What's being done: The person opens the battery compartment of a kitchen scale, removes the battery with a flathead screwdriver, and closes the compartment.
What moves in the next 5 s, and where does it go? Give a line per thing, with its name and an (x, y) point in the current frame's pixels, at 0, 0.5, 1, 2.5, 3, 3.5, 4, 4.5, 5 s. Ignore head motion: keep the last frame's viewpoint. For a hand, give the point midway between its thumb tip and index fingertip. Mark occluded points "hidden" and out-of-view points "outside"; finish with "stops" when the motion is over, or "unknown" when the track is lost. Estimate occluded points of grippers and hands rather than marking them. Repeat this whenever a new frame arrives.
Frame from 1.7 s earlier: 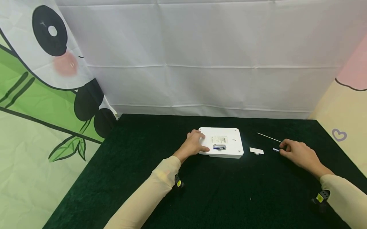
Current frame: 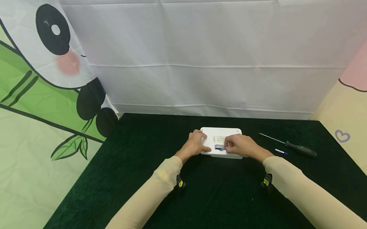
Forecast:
blue and white battery: (220, 148) (220, 148) (221, 148) (240, 143) (264, 148) (279, 153) (281, 154) hidden hidden
right hand: (220, 148) (220, 148) (221, 148) (241, 145) (266, 151) (280, 156) (280, 155) (265, 152) (256, 154)

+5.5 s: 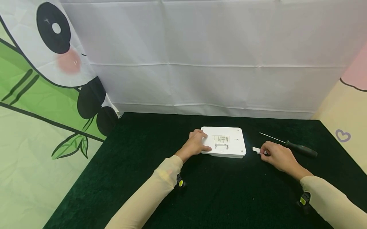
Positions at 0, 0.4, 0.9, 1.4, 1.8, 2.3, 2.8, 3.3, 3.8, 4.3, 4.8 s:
white battery compartment cover: (257, 150) (257, 145) (235, 144) (220, 145) stops
right hand: (256, 153) (256, 149) (234, 144) (219, 149) (218, 149) (218, 149) (218, 149) (217, 139) (219, 138) (238, 133) (239, 142)

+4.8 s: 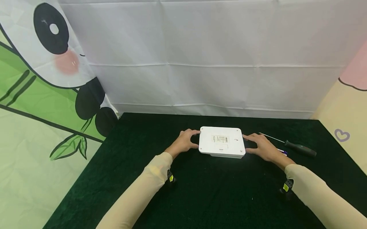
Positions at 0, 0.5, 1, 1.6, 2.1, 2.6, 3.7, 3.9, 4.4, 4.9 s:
white digital kitchen scale: (222, 142) (222, 142) (223, 140) (224, 138) (224, 137) (224, 133) (224, 128) stops
left hand: (195, 138) (194, 139) (194, 138) (194, 136) (195, 134) (195, 131) (193, 123) stops
right hand: (238, 142) (239, 143) (239, 141) (240, 138) (241, 136) (241, 137) (239, 130) stops

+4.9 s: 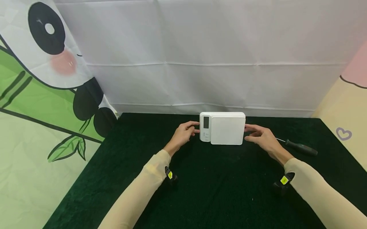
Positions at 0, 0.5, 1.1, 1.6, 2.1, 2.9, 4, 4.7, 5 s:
white digital kitchen scale: (222, 128) (222, 127) (221, 130) (221, 138) (222, 142) stops
left hand: (192, 125) (196, 128) (196, 130) (196, 137) (194, 137) (195, 129) (194, 131) (192, 137) (192, 140)
right hand: (239, 131) (238, 130) (235, 133) (234, 139) (234, 140) (234, 149) (239, 153) stops

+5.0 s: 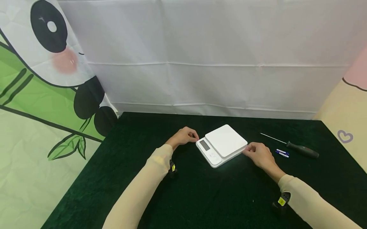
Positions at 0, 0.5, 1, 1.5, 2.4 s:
left hand: (192, 140) (192, 143) (196, 143) (197, 143) (200, 147)

